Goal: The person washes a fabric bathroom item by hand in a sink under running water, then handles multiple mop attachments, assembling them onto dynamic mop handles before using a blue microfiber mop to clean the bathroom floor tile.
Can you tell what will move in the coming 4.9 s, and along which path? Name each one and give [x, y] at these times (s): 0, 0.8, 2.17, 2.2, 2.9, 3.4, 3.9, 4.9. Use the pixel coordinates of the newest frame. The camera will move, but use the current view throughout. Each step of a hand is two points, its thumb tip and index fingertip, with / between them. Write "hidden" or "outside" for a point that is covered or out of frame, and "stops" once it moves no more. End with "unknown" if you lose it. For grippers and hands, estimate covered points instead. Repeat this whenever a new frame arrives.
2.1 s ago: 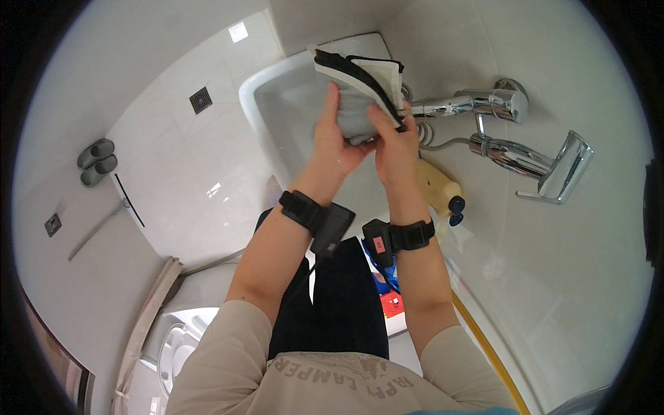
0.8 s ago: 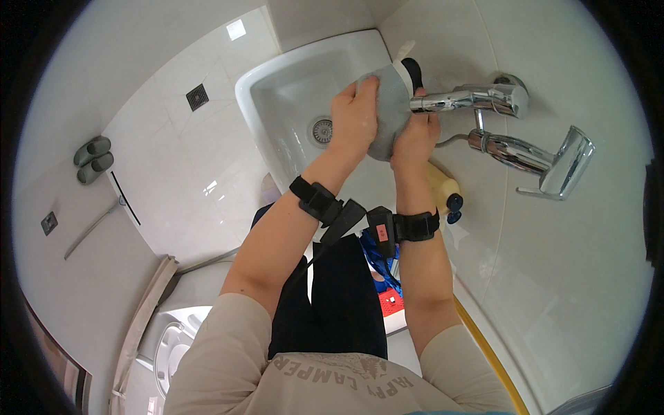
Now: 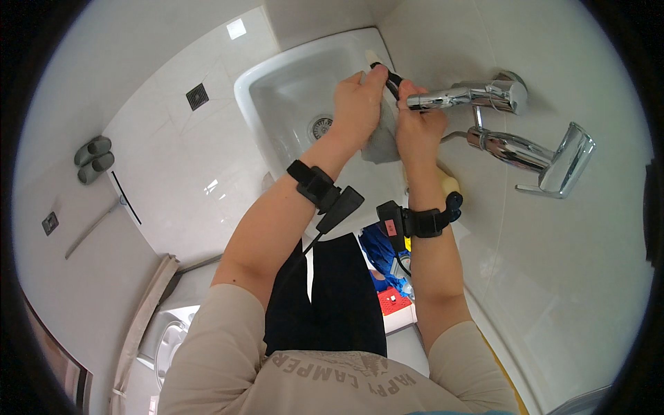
gray-blue fabric toilet seat cover: [385, 116] [379, 111] [364, 110] [361, 108] [386, 126] [374, 110] [376, 137] [341, 157]
left hand: [382, 65]/[380, 92] [366, 94]/[359, 80] [339, 72]/[342, 77] [333, 72]/[336, 77] [395, 90]/[385, 93] [348, 61]/[375, 74] [349, 100]/[374, 105] [299, 127]/[340, 122]
right hand: [405, 81]/[400, 98] [427, 80]/[410, 70] [393, 94]/[404, 85] [393, 93]/[406, 83] [395, 93]/[395, 100] [406, 85]/[398, 79] [398, 108]/[389, 111] [380, 148]/[373, 122]

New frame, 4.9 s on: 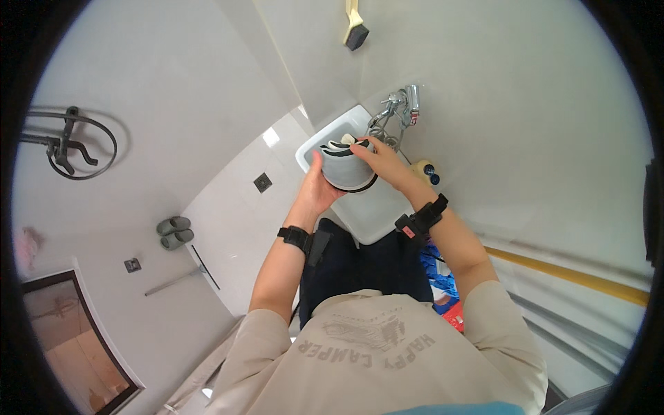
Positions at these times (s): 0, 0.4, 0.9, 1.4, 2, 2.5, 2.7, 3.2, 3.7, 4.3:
gray-blue fabric toilet seat cover: [348, 164] [331, 156] [321, 168] [317, 167] [333, 151] [355, 136] [355, 120] [376, 157] [373, 161] [284, 162]
left hand: [323, 152]/[345, 152] [318, 158]/[312, 153] [309, 166]/[303, 166] [307, 168]/[297, 161] [318, 165]/[306, 134] [333, 187]/[328, 163] [329, 149]/[336, 134] [345, 130]/[340, 119] [378, 195]/[365, 176] [346, 135]/[343, 138]
right hand: [356, 148]/[359, 146] [359, 114]/[367, 106] [381, 125]/[382, 121] [389, 130]/[390, 123] [361, 142]/[362, 135] [389, 122]/[393, 115] [380, 138]/[385, 127] [410, 145]/[411, 116] [338, 117]/[328, 93] [297, 124]/[289, 89]

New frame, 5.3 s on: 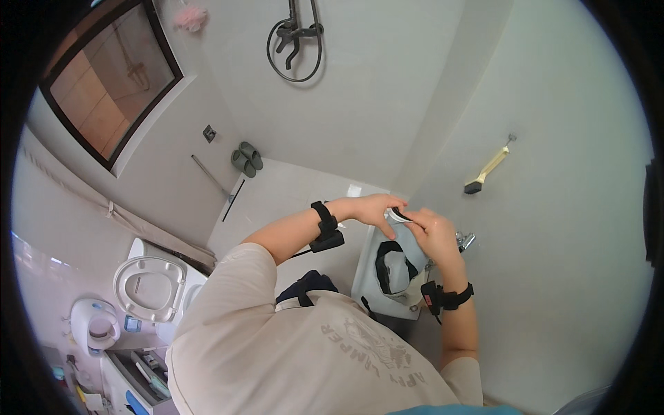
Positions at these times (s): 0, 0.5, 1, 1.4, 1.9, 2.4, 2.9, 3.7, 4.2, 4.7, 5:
gray-blue fabric toilet seat cover: [400, 254] [332, 165] [289, 80] [288, 49] [295, 60] [290, 66] stops
chrome handheld sprayer: [467, 243] [467, 243] [467, 243] [467, 243] [467, 243] [467, 243] [467, 243] [467, 243] [465, 239] [477, 248] [434, 273]
left hand: [390, 237]/[403, 216] [333, 147]/[326, 140] [269, 71]/[270, 68] [270, 34]/[270, 33] [284, 37]/[284, 34] [265, 62]/[263, 57] [267, 209]/[269, 205] [317, 256]/[318, 252] [301, 269]/[300, 266] [333, 256]/[335, 253] [426, 235]/[428, 227]
right hand: [412, 226]/[409, 216] [365, 166]/[370, 160] [310, 67]/[314, 63] [308, 27]/[307, 25] [321, 51]/[322, 46] [324, 97]/[331, 88] [380, 293]/[388, 290] [403, 328]/[406, 326] [458, 237]/[465, 240] [467, 240]/[466, 244] [422, 270]/[421, 275]

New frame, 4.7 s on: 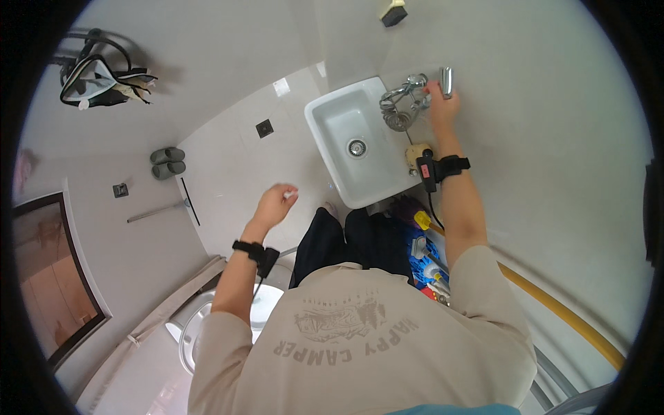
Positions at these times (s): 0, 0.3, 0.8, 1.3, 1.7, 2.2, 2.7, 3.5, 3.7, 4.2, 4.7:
chrome handheld sprayer: [445, 85] [413, 142] [385, 188] [376, 191] [370, 196] [378, 185] [378, 186] [378, 199] [388, 191] [385, 150] [361, 178]
left hand: [295, 196]/[294, 189] [373, 101]/[369, 89] [413, 82]/[400, 77] [413, 84]/[403, 79] [409, 84]/[403, 77] [408, 79]/[400, 72] [409, 76]/[401, 73] [406, 77]/[400, 73] [405, 77]/[400, 73] [412, 79]/[397, 72] [413, 81]/[398, 74]
right hand: [428, 81]/[428, 85] [397, 146]/[399, 149] [385, 195]/[388, 197] [376, 198]/[382, 199] [372, 203]/[378, 204] [377, 193]/[382, 194] [377, 193]/[383, 194] [379, 205]/[383, 206] [386, 197]/[391, 199] [379, 153]/[385, 157] [363, 183]/[368, 186]

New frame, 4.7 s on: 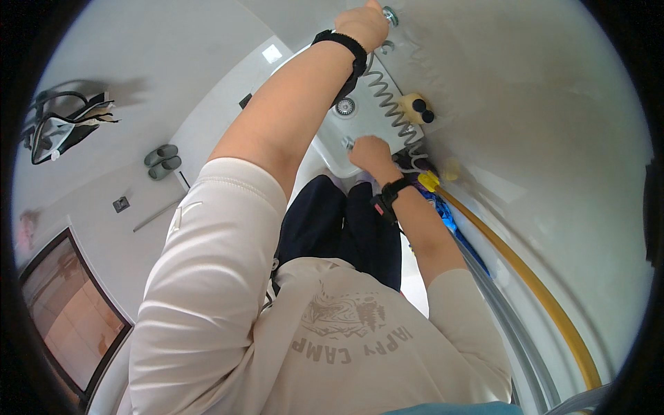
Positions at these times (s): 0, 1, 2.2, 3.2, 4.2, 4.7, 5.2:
chrome handheld sprayer: [350, 144] [401, 132] [419, 36] [407, 43] stops
blue mop with gray handle: hidden hidden hidden hidden [549, 408] [562, 384] outside
left hand: [389, 21]/[368, 16] [367, 20]/[367, 15] [262, 222]/[257, 215] [260, 240]/[257, 238] [476, 291]/[489, 276] [505, 293]/[506, 279] [480, 320]/[481, 306]
right hand: [353, 150]/[361, 152] [384, 135]/[389, 137] [406, 39]/[419, 52] [423, 112]/[436, 98] [541, 401]/outside [555, 382]/[568, 364] [532, 412]/[545, 397]

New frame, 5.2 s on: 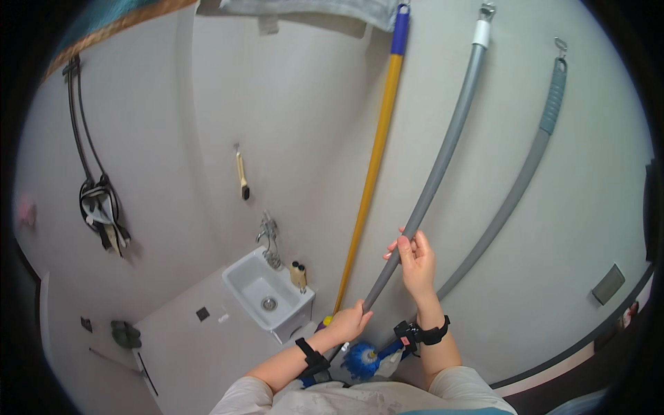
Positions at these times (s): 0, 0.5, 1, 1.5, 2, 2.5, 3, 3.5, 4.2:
blue mop with gray handle: [406, 239] [337, 315] [210, 349] [201, 365] [177, 325] [185, 303] [209, 301] [242, 345] [386, 395]
left hand: [370, 314]/[362, 307] [355, 323]/[345, 315] [252, 345]/[246, 338] [248, 364]/[242, 365] [236, 313]/[235, 327] [229, 306]/[225, 312] [272, 310]/[263, 316] [302, 347]/[298, 349] [400, 368]/[395, 372]
right hand: [403, 237]/[400, 231] [399, 235]/[399, 226] [337, 209]/[338, 216] [256, 297]/[260, 302] [212, 280]/[239, 284] [223, 335]/[228, 333] [255, 306]/[271, 321] [332, 300]/[346, 323] [501, 353]/[504, 363]

